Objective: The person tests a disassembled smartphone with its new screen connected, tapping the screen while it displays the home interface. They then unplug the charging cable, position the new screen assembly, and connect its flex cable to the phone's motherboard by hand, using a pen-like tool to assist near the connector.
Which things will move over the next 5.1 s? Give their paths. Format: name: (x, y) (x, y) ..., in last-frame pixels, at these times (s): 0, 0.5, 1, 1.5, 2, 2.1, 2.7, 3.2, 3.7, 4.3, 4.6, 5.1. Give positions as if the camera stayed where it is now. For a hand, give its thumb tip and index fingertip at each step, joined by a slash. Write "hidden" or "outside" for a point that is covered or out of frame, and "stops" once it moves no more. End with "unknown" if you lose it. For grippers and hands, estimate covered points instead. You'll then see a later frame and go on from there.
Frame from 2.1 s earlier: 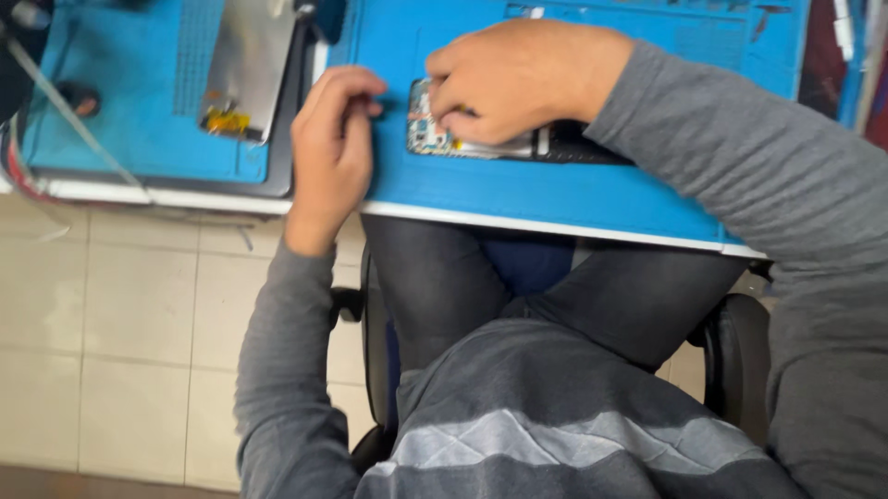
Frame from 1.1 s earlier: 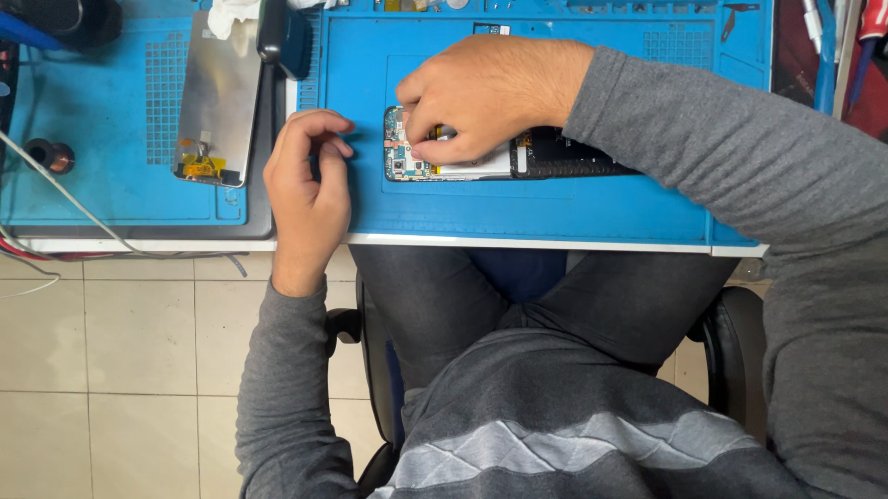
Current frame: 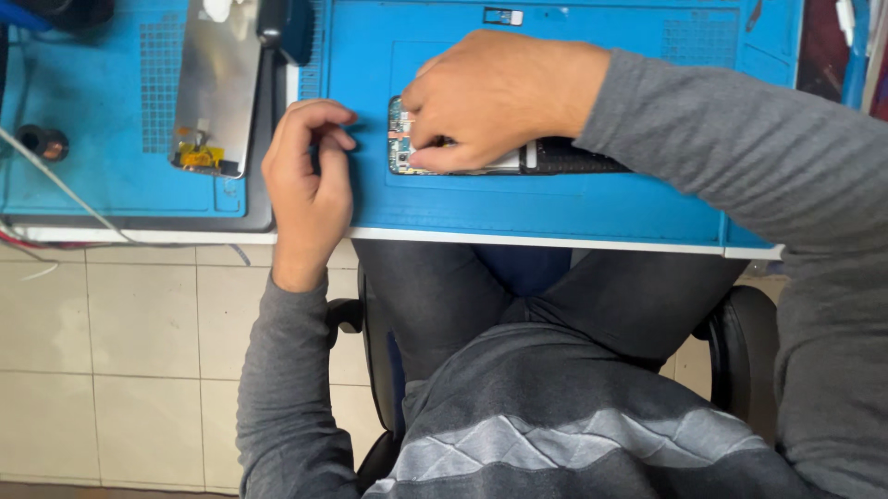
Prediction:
new screen with gold back and orange flex cable: (566, 136) (566, 136) (566, 136) (566, 136) (566, 136) (566, 136) (566, 136) (566, 136) (566, 136) (566, 136) (566, 136) (619, 116)
left hand: (326, 137)/(345, 119) (326, 135)/(344, 120) (326, 135)/(344, 121) (326, 135)/(345, 120) (329, 134)/(345, 121) (329, 134)/(344, 122) (327, 137)/(343, 123) (327, 135)/(343, 122) (327, 133)/(344, 120) (325, 133)/(342, 120) (327, 133)/(343, 121) (431, 82)/(460, 60)
right hand: (422, 157)/(432, 149) (422, 162)/(422, 154) (426, 164)/(423, 152) (429, 164)/(419, 154) (420, 161)/(405, 154) (419, 161)/(400, 154) (420, 168)/(411, 158) (429, 145)/(430, 151) (437, 146)/(438, 140) (435, 142)/(435, 140) (549, 130)/(524, 62) (619, 172)/(601, 96)

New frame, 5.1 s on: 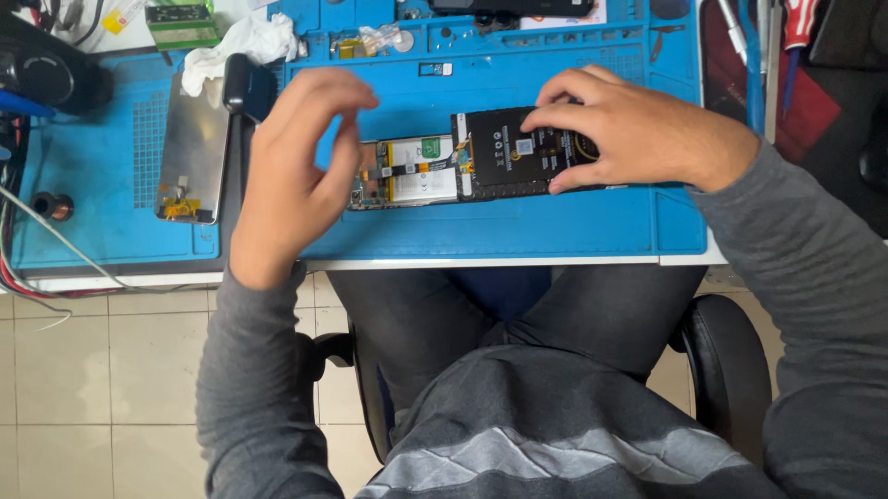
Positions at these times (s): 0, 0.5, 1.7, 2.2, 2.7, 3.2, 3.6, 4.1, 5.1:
opened smartphone body with white battery: (409, 171) (409, 171) (409, 171) (411, 158) (369, 136) (363, 139) stops
new screen with gold back and orange flex cable: (544, 141) (583, 119) (605, 124) (605, 128) (600, 141) (590, 158) (572, 172) (562, 177) (565, 176)
black printed packaging sleeve: (534, 183) (534, 183) (534, 183) (534, 183) (534, 183) (544, 193) (543, 210) (554, 216) (561, 222)
left hand: (346, 127)/(364, 107) (504, 45)/(528, 26) (422, 97)/(399, 24) (412, 191)/(421, 99) (423, 189)/(421, 90) (477, 246)/(503, 128) (479, 254)/(492, 147) (525, 274)/(497, 194) (507, 285)/(518, 252)
right hand: (555, 193)/(529, 125) (591, 141)/(545, 91) (601, 129)/(576, 100) (597, 131)/(581, 93) (598, 144)/(580, 99) (581, 208)/(544, 129) (582, 214)/(529, 132) (601, 201)/(508, 172) (604, 226)/(642, 140)

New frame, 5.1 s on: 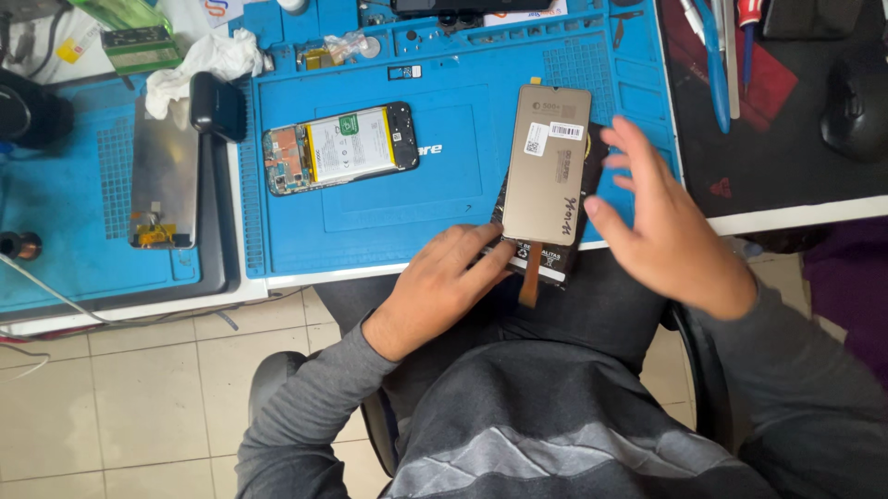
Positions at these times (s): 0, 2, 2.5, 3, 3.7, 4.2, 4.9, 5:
new screen with gold back and orange flex cable: (547, 164) (510, 141) (511, 143) stops
black printed packaging sleeve: (548, 208) (530, 173) (531, 175) (525, 177) stops
silver craft knife: hidden hidden hidden hidden (755, 74) (606, 172) (677, 191) (681, 201)
left hand: (501, 276)/(509, 242) (502, 253)/(507, 220) (498, 243)/(502, 195) (498, 241)/(503, 201) (488, 251)/(492, 199) (491, 250)/(490, 203) (499, 253)/(497, 233) (501, 255)/(497, 236)

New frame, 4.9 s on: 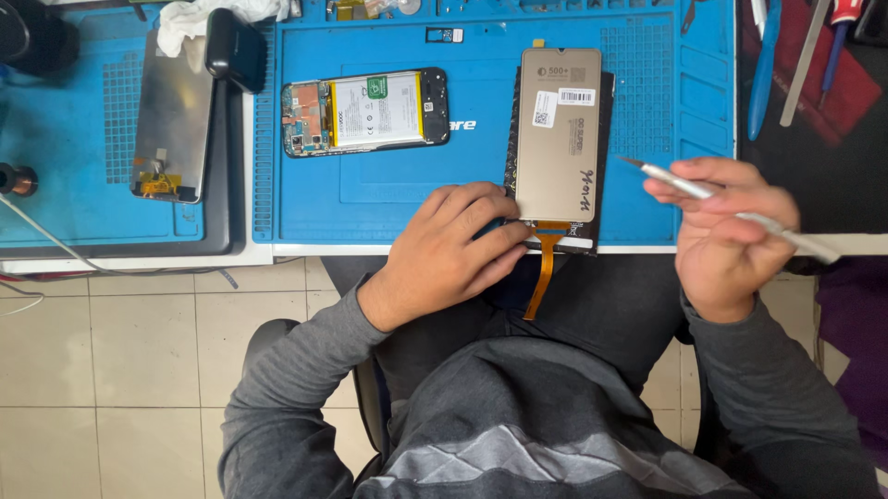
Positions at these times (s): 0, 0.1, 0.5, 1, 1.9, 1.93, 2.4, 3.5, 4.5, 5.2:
silver craft knife: (733, 211) (733, 222) (676, 245) (690, 246) (691, 250) (693, 250) (667, 279) (617, 287) stops
left hand: (521, 252)/(522, 230) (522, 254)/(522, 234) (526, 253)/(523, 239) (526, 257)/(535, 238) (538, 260)/(552, 241) (538, 259)/(552, 242) (526, 260)/(547, 244) stops
right hand: (709, 223)/(702, 198) (695, 210)/(707, 194) (618, 225)/(635, 215) (615, 227)/(626, 214) (612, 225)/(623, 216) (612, 224)/(624, 215) (591, 241)/(614, 238) (558, 273)/(575, 268) stops

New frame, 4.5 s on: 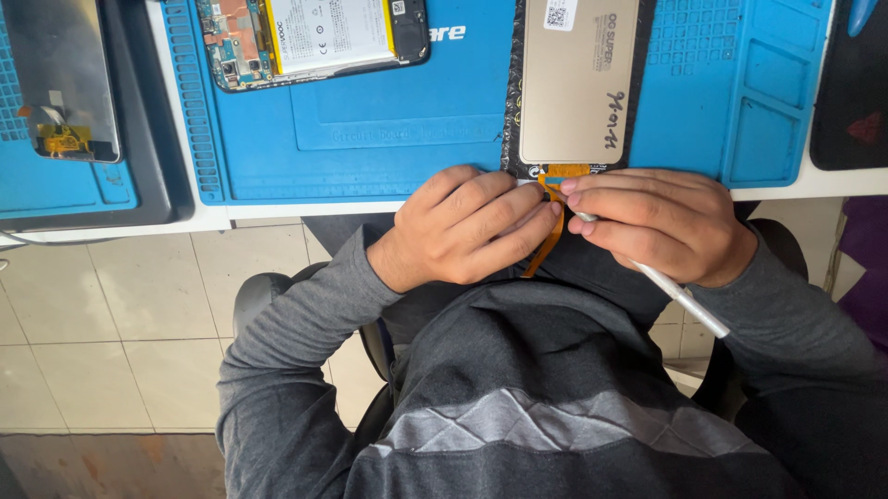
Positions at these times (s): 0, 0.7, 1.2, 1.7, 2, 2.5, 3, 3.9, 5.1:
new screen with gold back and orange flex cable: (579, 53) (579, 53) (579, 52) (577, 46) (577, 33) (576, 34) stops
silver craft knife: (644, 266) (642, 266) (642, 265) (638, 258) (637, 257) (637, 254) outside outside outside
small blue film strip: (555, 180) (555, 180) (555, 180) (557, 179) (558, 179) (560, 178) (564, 180) (561, 178) (602, 164)
right hand: (567, 222)/(583, 220) (568, 221)/(584, 219) (567, 218)/(586, 218) (571, 213)/(586, 213) (575, 208)/(591, 208) (575, 207)/(592, 207) (802, 79)/outside (564, 198)/(565, 167) (618, 173)/(626, 147)

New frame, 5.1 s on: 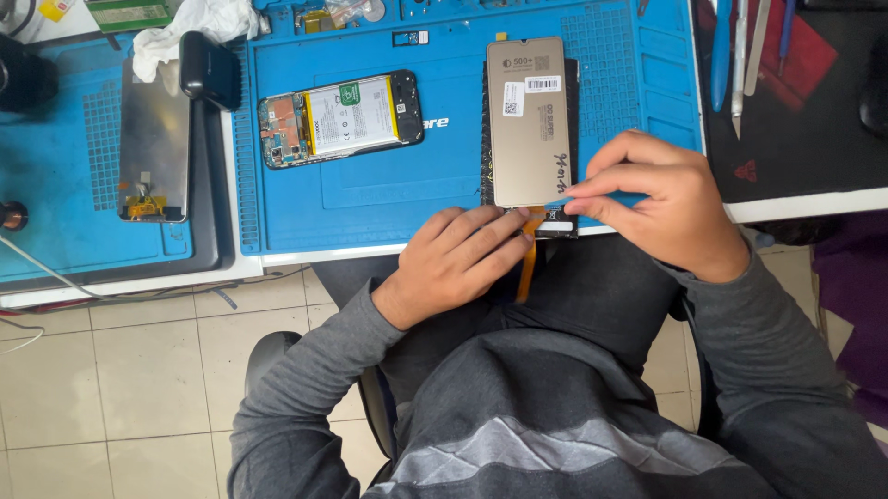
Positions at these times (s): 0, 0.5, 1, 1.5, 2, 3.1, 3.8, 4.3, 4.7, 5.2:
silver craft knife: (740, 58) (740, 58) (740, 58) (740, 58) (740, 58) (740, 105) (736, 74) (744, 59) (752, 45) (755, 61)
small blue film strip: (558, 202) (544, 205) (541, 219) (523, 271) hidden hidden hidden hidden hidden hidden
left hand: (510, 244)/(523, 230) (508, 249)/(525, 231) (519, 253)/(514, 227) (512, 283)/(510, 265) (322, 268)/(320, 258) (245, 78)/(239, 76) (255, 116)/(249, 104) (342, 223)/(340, 208) (333, 236)/(336, 223) (340, 236)/(341, 230)
right hand: (572, 210)/(574, 189) (554, 209)/(557, 195) (552, 219)/(557, 207) (524, 276)/(529, 260) (695, 108)/(724, 69) (719, 85)/(729, 81) (719, 67)/(734, 60) (751, 52)/(776, 22) (720, 64)/(750, 35) (763, 86)/(775, 69)

